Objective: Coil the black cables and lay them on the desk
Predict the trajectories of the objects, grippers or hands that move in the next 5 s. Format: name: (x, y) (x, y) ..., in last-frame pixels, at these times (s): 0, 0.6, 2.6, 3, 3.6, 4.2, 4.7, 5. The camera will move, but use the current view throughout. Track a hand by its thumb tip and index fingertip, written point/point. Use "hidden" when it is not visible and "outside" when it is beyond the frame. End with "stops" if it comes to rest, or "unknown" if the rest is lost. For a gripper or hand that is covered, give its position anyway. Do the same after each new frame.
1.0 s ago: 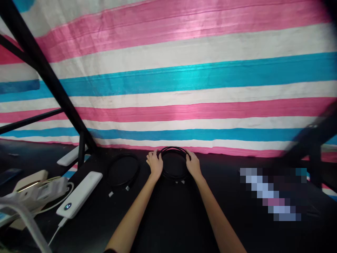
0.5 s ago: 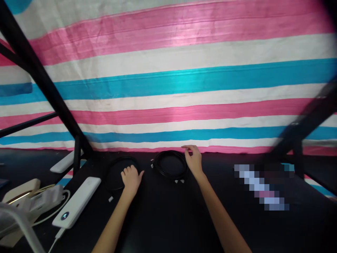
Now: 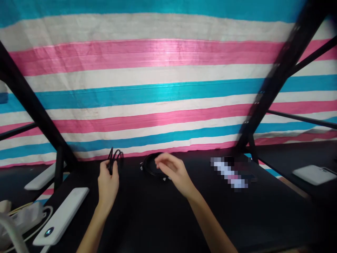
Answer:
black cable: (114, 166) outside outside (165, 229) (182, 233) (194, 251) (187, 247) (202, 219)
left hand: (116, 161)/(113, 161) outside (5, 236)/(10, 238) (60, 232)/(73, 235) (171, 246)/(179, 219) (175, 223)/(175, 219) (163, 201)/(161, 199) (149, 207)/(134, 180)
right hand: (161, 162)/(157, 161) outside/(186, 241) unknown

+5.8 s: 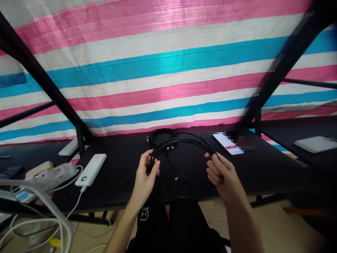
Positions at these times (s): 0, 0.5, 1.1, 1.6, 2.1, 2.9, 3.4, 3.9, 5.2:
black cable: (183, 162) (169, 152) (171, 165) (170, 172) (167, 170) (165, 165) (171, 176) (171, 161) (180, 146)
left hand: (158, 160)/(151, 151) (150, 150)/(148, 148) (159, 160)/(157, 162) (144, 154)/(147, 167) (136, 152)/(136, 169) (129, 153)/(134, 170) (145, 153)/(143, 171) (155, 148)/(151, 154) (171, 149)/(161, 118)
right hand: (212, 155)/(205, 157) (192, 153)/(188, 157) (193, 151)/(186, 159) (185, 159)/(187, 162) (188, 157)/(185, 160) (209, 152)/(197, 148) (205, 155)/(194, 153) (185, 144)/(184, 147) (173, 146)/(160, 113)

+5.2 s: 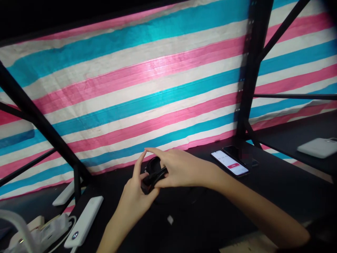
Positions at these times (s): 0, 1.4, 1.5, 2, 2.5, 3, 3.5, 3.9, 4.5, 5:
black cable: (166, 183) (152, 202) (153, 206) (157, 219) (159, 224) (168, 175) (161, 158) (164, 165) stops
left hand: (158, 187)/(147, 155) (125, 189)/(127, 180) (124, 193)/(128, 180) (135, 201)/(135, 186) (129, 193)/(125, 217) (150, 177)/(148, 185) (153, 159)/(151, 159) (153, 164)/(150, 158) (151, 166)/(147, 165) (150, 166)/(148, 165)
right hand: (157, 185)/(143, 152) (173, 180)/(168, 175) (174, 181)/(167, 168) (177, 190)/(160, 170) (174, 190)/(172, 196) (182, 160)/(181, 164) (172, 157)/(174, 152) (173, 162)/(174, 157) (175, 162)/(177, 162) (173, 161)/(172, 160)

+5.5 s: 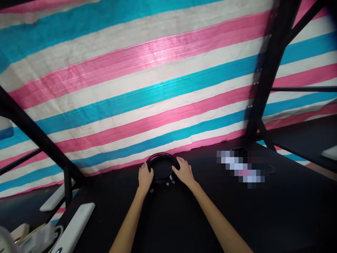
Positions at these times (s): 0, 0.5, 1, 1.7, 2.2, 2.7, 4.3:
left hand: (151, 167)/(147, 162) (150, 161)/(148, 159) (154, 161)/(151, 157) (141, 189)/(141, 185) (144, 192)/(143, 186) stops
right hand: (174, 165)/(175, 158) (175, 167)/(174, 160) (175, 167)/(176, 157) (183, 163)/(185, 161) (188, 173)/(191, 172) (184, 176)/(184, 175) (184, 176)/(183, 175)

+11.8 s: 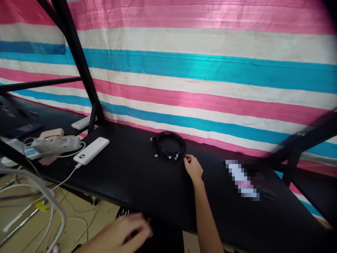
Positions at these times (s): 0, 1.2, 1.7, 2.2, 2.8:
black cable: (170, 144) (132, 137) (129, 136) (121, 115) (166, 156)
coiled black cable bundle: (170, 146) (132, 139) stops
left hand: (150, 227)/(153, 232) (126, 132)/(127, 126) (143, 139)/(141, 139) (111, 111)/(117, 117) (156, 189)/(158, 184)
right hand: (186, 158)/(186, 156) (188, 155)/(189, 153) (186, 155)/(186, 153) (185, 156)/(182, 154) (177, 174)/(178, 159)

